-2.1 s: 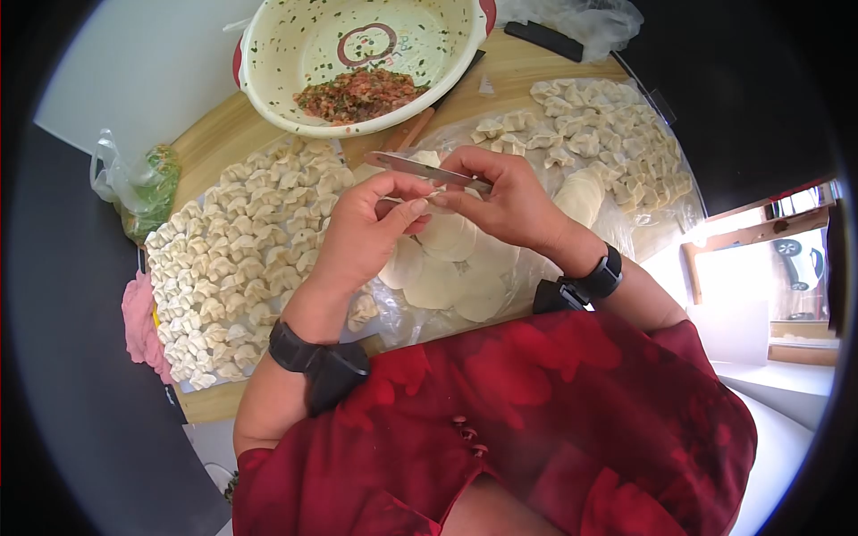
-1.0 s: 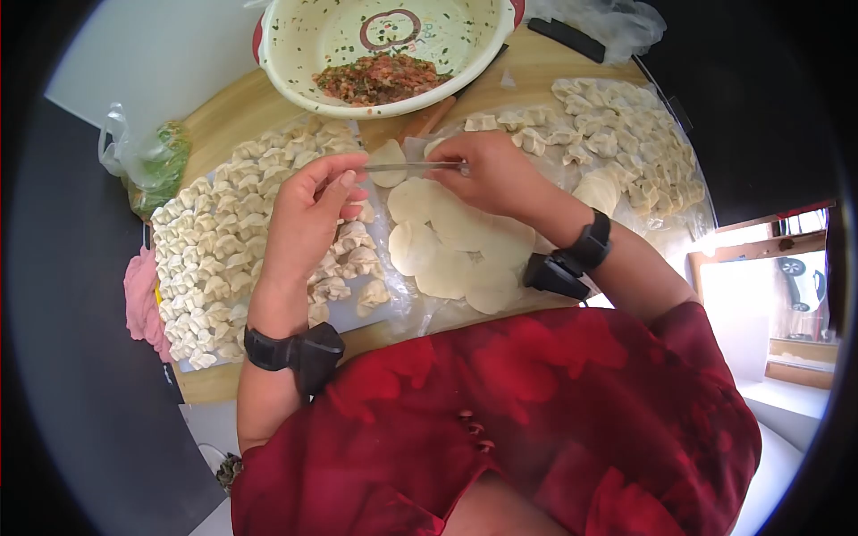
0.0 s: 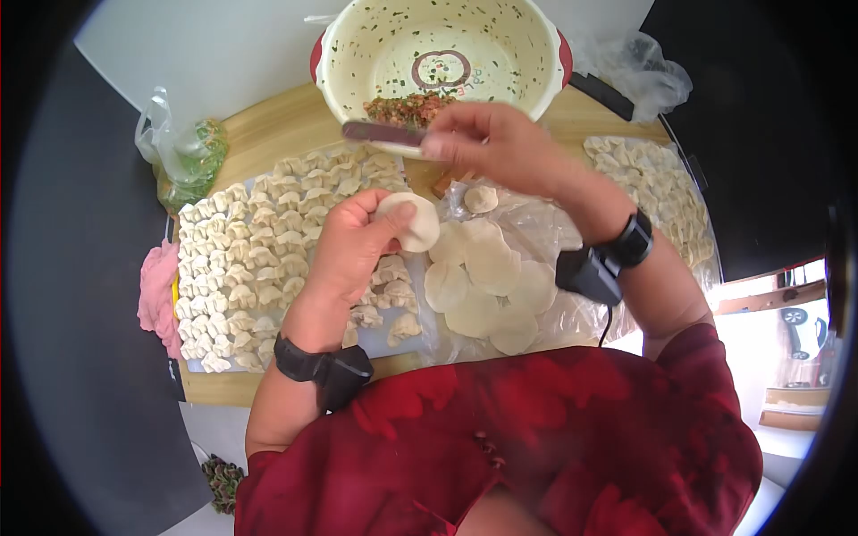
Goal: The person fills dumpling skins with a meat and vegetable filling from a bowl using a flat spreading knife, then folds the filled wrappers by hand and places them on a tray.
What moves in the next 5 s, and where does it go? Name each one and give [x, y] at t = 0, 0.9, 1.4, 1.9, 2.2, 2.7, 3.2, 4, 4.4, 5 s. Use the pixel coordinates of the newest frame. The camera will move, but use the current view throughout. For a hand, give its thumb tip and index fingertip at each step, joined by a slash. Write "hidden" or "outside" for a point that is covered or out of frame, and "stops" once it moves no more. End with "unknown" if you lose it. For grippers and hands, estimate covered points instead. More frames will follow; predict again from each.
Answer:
flat metal spreading knife: [391, 134] [438, 131] [438, 136] [416, 164] [437, 119] [442, 135] [419, 161] [415, 158] [437, 151] [460, 130]
round dumpling wrapper: [408, 221] [399, 170] [399, 167] [391, 168] [396, 166] [398, 166] [396, 168] stops
left hand: [410, 208]/[414, 203] [377, 164]/[394, 156] [371, 158]/[390, 151] stops
right hand: [432, 153]/[436, 152] [473, 122]/[470, 120] [475, 132]/[469, 132] [480, 177]/[450, 157] [475, 114]/[455, 109] [483, 136]/[474, 135] [482, 170]/[451, 153] [483, 187]/[449, 164] [510, 194]/[470, 161] [508, 162]/[476, 135]

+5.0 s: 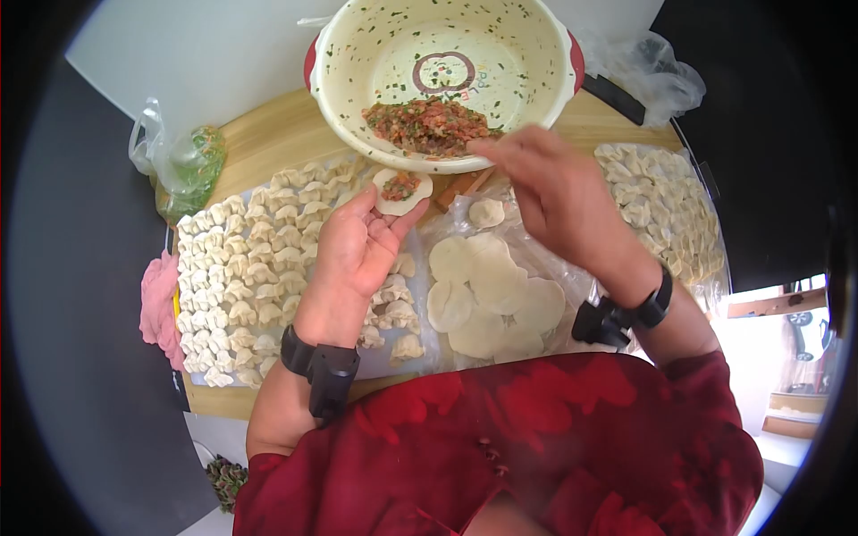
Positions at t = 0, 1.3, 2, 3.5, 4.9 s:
flat metal spreading knife: [464, 147] [427, 165] [425, 193] [429, 123] [440, 147]
round dumpling wrapper: [401, 190] [401, 188] [383, 202] [380, 198] [385, 192]
left hand: [371, 182]/[393, 172] [373, 180]/[391, 170] [347, 195]/[378, 185] [350, 192]/[374, 185] [356, 184]/[380, 176]
right hand: [516, 183]/[482, 153] [496, 188]/[465, 167] [508, 216]/[466, 191] [461, 120]/[457, 121] [488, 141]/[475, 140]

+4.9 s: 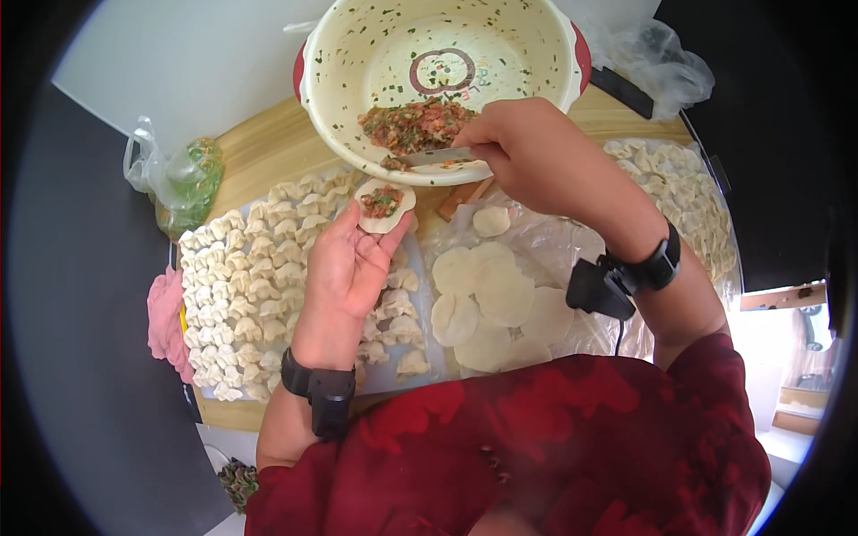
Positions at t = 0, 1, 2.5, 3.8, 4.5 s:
flat metal spreading knife: [437, 157] [428, 191] [424, 215] [443, 158] [433, 206]
round dumpling wrapper: [383, 205] [382, 198] [420, 204] [427, 211] [430, 216]
left hand: [352, 199]/[377, 187] [345, 195]/[376, 179] [381, 194]/[419, 172] [402, 209]/[419, 190] [422, 224]/[418, 210]
right hand: [489, 149]/[475, 147] [510, 218]/[465, 192] [453, 231]/[447, 210] [432, 231]/[445, 210] [453, 215]/[451, 210]

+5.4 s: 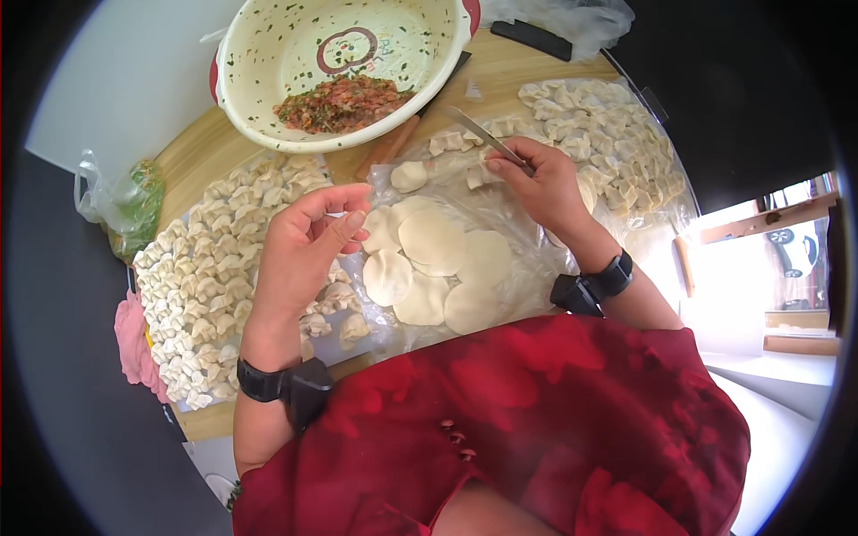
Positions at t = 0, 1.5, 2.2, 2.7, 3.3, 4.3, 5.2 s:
flat metal spreading knife: [489, 139] [402, 220] [400, 202] [350, 82] [375, 101] [352, 158] [354, 161]
round dumpling wrapper: [484, 169] [453, 158] stops
round dumpling wrapper: [432, 236] [432, 236] [386, 222] [345, 218] [338, 176] [331, 176] [319, 182]
left hand: [356, 214]/[360, 189] [348, 229]/[353, 211] [365, 233]/[366, 199] [333, 200]/[348, 191] [312, 166]/[332, 155] [294, 169]/[322, 153] [270, 173]/[307, 151]
right hand: [492, 165]/[494, 163] [420, 227]/[417, 216] [416, 212]/[412, 201] [385, 89]/[392, 84] [412, 78]/[412, 83] [415, 155]/[386, 149] [386, 178]/[374, 158]

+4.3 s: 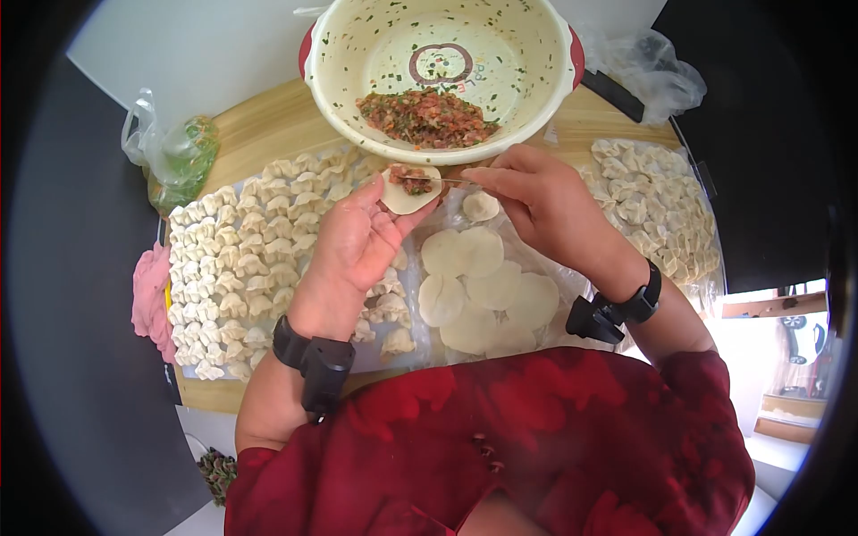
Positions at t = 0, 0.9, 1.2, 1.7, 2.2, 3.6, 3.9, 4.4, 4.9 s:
flat metal spreading knife: [444, 180] [456, 186] [455, 180] [437, 193] [461, 121] [427, 173] [424, 174] [432, 209] [448, 130]
round dumpling wrapper: [410, 188] [403, 193] [400, 192] [404, 192] [399, 201] [396, 194] [390, 191] [406, 195] [416, 200]
left hand: [377, 172]/[406, 163] [358, 171]/[398, 158] [351, 175]/[396, 159] [363, 182]/[396, 169] [368, 188]/[395, 178] [362, 183]/[390, 174] [354, 180]/[385, 170] [366, 180]/[403, 169] [419, 184]/[440, 169]
right hand: [505, 193]/[480, 180] [482, 212]/[476, 189] [477, 211]/[476, 195] [482, 210]/[470, 197] [498, 109]/[495, 109] [496, 190]/[463, 171] [494, 195]/[465, 178] [444, 220]/[440, 200] [433, 184]/[434, 181]

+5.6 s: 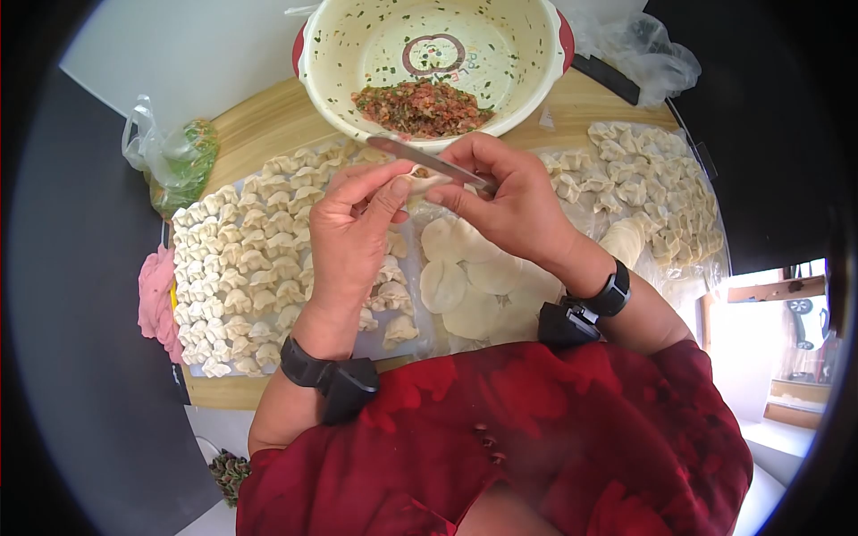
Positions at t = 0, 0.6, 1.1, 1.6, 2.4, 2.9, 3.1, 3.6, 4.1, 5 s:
flat metal spreading knife: [429, 161] [430, 190] [446, 146] [565, 187] [466, 211] [445, 236] [414, 206] [457, 87] [434, 108] [417, 128]
round dumpling wrapper: [424, 178] [424, 184] [438, 182] [556, 207] hidden hidden hidden hidden hidden hidden
round dumpling wrapper: [480, 240] [480, 240] [480, 240] [480, 240] [479, 241] [447, 247] [432, 240] [394, 198] [390, 185] [392, 164]
left hand: [405, 184]/[408, 167] [414, 190]/[411, 174] [428, 184]/[425, 174] [415, 208]/[420, 183] [410, 226]/[413, 207] [462, 262]/[461, 211] [450, 252]/[446, 218] [380, 181]/[393, 177] [368, 170]/[388, 166] [361, 155]/[385, 143]
right hand: [433, 193]/[441, 173] [444, 194]/[447, 179] [449, 185]/[459, 182] [570, 209]/[571, 205] [489, 229]/[489, 209] [471, 242]/[471, 228] [447, 228]/[443, 207] [494, 85]/[492, 85] [473, 104]/[464, 103] [476, 140]/[457, 128]

